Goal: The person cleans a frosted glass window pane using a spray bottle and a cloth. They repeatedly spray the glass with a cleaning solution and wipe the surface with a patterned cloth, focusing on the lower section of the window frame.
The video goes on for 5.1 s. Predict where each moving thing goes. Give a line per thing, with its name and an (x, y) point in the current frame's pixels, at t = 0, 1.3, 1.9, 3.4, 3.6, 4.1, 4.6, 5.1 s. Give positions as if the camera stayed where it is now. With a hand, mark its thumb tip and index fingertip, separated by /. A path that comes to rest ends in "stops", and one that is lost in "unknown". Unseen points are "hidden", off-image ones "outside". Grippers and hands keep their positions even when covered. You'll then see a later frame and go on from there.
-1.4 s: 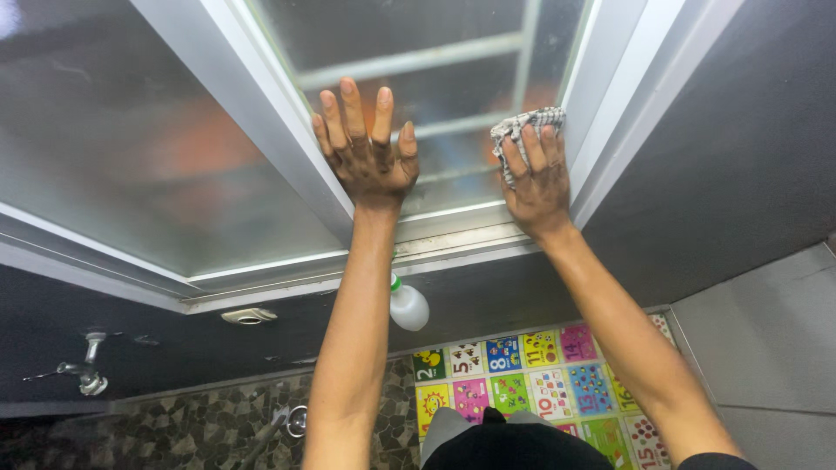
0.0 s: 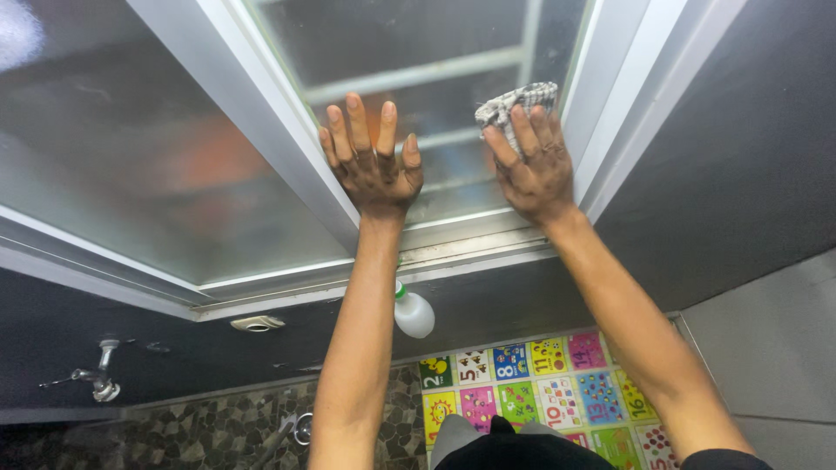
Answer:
gray and white checkered cloth: (517, 110) (465, 109) (502, 92) (479, 131) (467, 148) (491, 141) (469, 179) (477, 161)
left hand: (409, 136)/(391, 105) (408, 138)/(388, 104) (405, 136)/(386, 104) (408, 164)/(386, 127) (412, 197)/(386, 158) (415, 225)/(383, 184) (414, 231)/(383, 189) (447, 239)/(411, 202)
right hand: (501, 151)/(486, 130) (458, 170)/(441, 134) (472, 147)/(474, 110) (468, 185)/(464, 149) (451, 194)/(452, 166) (477, 180)/(480, 150) (461, 210)/(457, 193) (473, 197)/(467, 176)

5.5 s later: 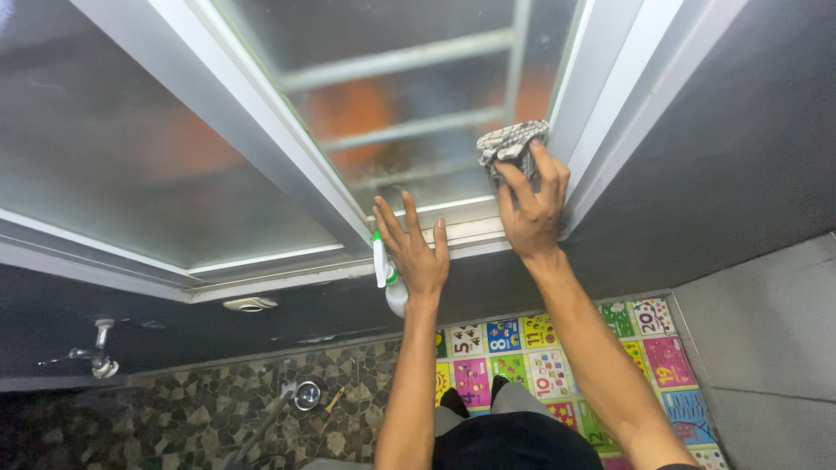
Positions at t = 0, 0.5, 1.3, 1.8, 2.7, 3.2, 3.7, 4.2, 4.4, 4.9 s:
gray and white checkered cloth: (511, 146) (494, 171) (489, 172) (406, 191) (462, 192) (450, 191) (469, 143) (488, 128) (449, 132) (503, 127)
left hand: (441, 223)/(406, 193) (435, 230)/(411, 202) (420, 234)/(409, 209) (425, 232)/(398, 215) (417, 237)/(403, 213) stops
right hand: (502, 182)/(500, 165) (498, 201)/(486, 187) (487, 200)/(477, 188) (417, 221)/(405, 207) (474, 213)/(462, 208) (456, 217)/(450, 208) (461, 174)/(455, 155) (478, 164)/(472, 133) (447, 169)/(435, 138) (501, 161)/(490, 127)

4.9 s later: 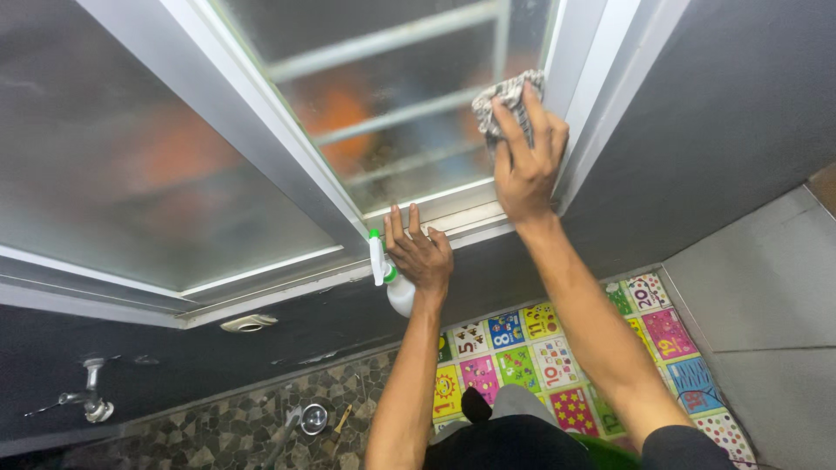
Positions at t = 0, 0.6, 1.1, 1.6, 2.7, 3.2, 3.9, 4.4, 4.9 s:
gray and white checkered cloth: (507, 103) (515, 118) (456, 68) (511, 41) (518, 63) (439, 73) (441, 60) (433, 23) (485, 20)
left hand: (427, 230)/(412, 206) (428, 230)/(412, 206) (429, 230)/(413, 206) (454, 221)/(428, 201) (428, 123)/(374, 91) (410, 123)/(376, 93) stops
right hand: (507, 138)/(496, 103) (514, 144)/(503, 112) (459, 106)/(442, 75) (508, 94)/(492, 46) (522, 93)/(511, 60) (439, 113)/(431, 82) (438, 110)/(423, 89) (434, 65)/(422, 15) (470, 51)/outside

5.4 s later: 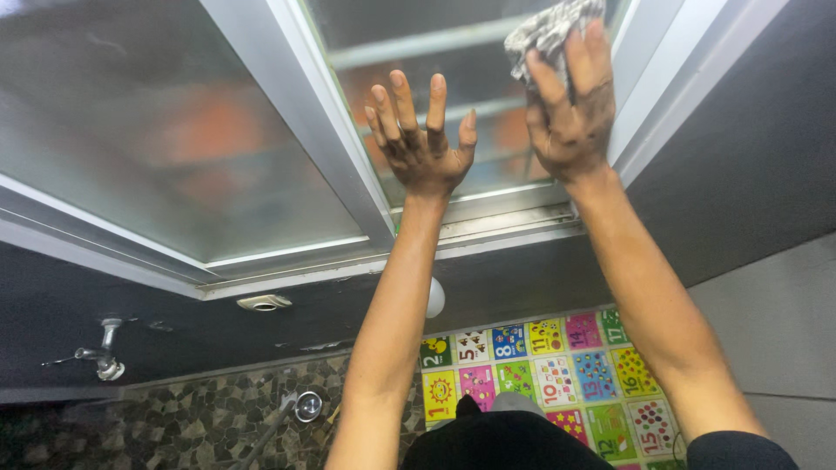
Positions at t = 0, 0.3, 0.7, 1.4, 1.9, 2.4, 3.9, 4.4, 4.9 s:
gray and white checkered cloth: (551, 37) (492, 32) (537, 58) (551, 46) (566, 80) (504, 73) (500, 68) (464, 76) (479, 36)
left hand: (472, 109)/(440, 80) (470, 112)/(439, 81) (470, 112)/(439, 82) (470, 115)/(444, 83) (470, 113)/(442, 83) (467, 115)/(441, 85) (440, 153)/(427, 110) (384, 146)/(396, 115) (376, 154)/(389, 123)
right hand: (538, 88)/(531, 57) (489, 97)/(477, 60) (526, 99)/(514, 77) (524, 102)/(530, 58) (545, 123)/(548, 93) (495, 121)/(485, 97) (508, 104)/(487, 93) (478, 111)/(453, 102) (488, 87)/(460, 67)

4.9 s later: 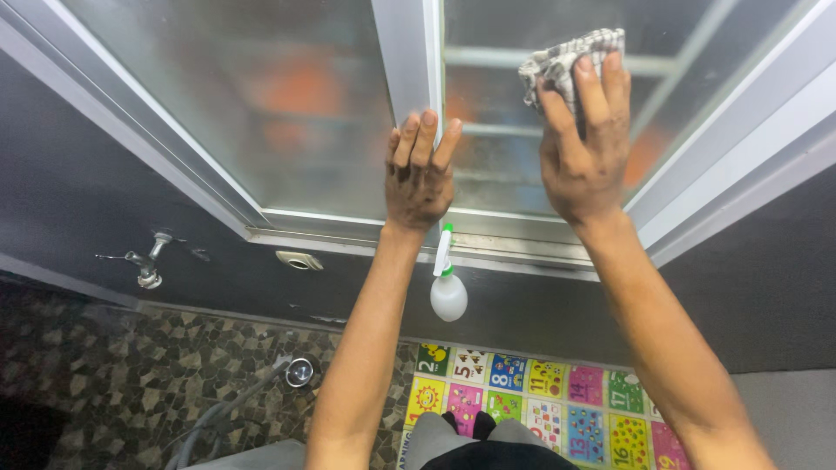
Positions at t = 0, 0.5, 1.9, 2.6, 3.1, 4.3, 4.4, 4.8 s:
gray and white checkered cloth: (570, 65) (563, 90) (512, 71) (466, 35) (501, 86) (481, 133) (496, 130) (474, 93)
left hand: (434, 150)/(457, 125) (431, 151)/(454, 128) (429, 155)/(446, 131) (427, 160)/(436, 132) (430, 167)/(439, 136) (429, 167)/(443, 145) stops
right hand: (563, 116)/(541, 90) (564, 132)/(541, 117) (508, 117)/(490, 91) (468, 96)/(441, 61) (489, 119)/(479, 95) (466, 168)/(461, 151) (483, 161)/(480, 142) (448, 145)/(453, 107)

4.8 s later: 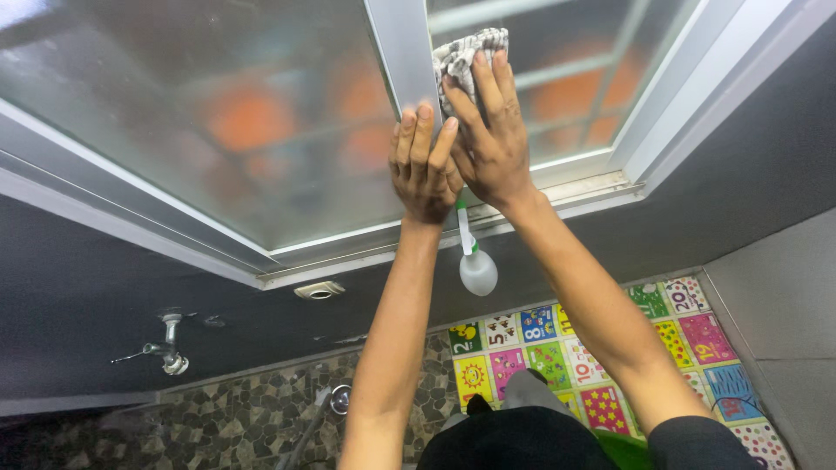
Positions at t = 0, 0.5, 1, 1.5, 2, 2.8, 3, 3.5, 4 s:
gray and white checkered cloth: (469, 60) (470, 97) (489, 103) (516, 80) (521, 52) (514, 58) (494, 75) (508, 100) (540, 42)
left hand: (444, 147)/(451, 121) (494, 179)/(468, 142) (511, 142)/(503, 110) (537, 109)/(535, 95) (544, 91)/(549, 65) (526, 103)/(542, 68) (517, 110)/(518, 76) (527, 127)/(530, 101) (562, 80)/(567, 48)
right hand: (452, 122)/(452, 81) (497, 143)/(501, 78) (566, 129)/(578, 91) (601, 98)/(602, 68) (597, 100)/(593, 72) stops

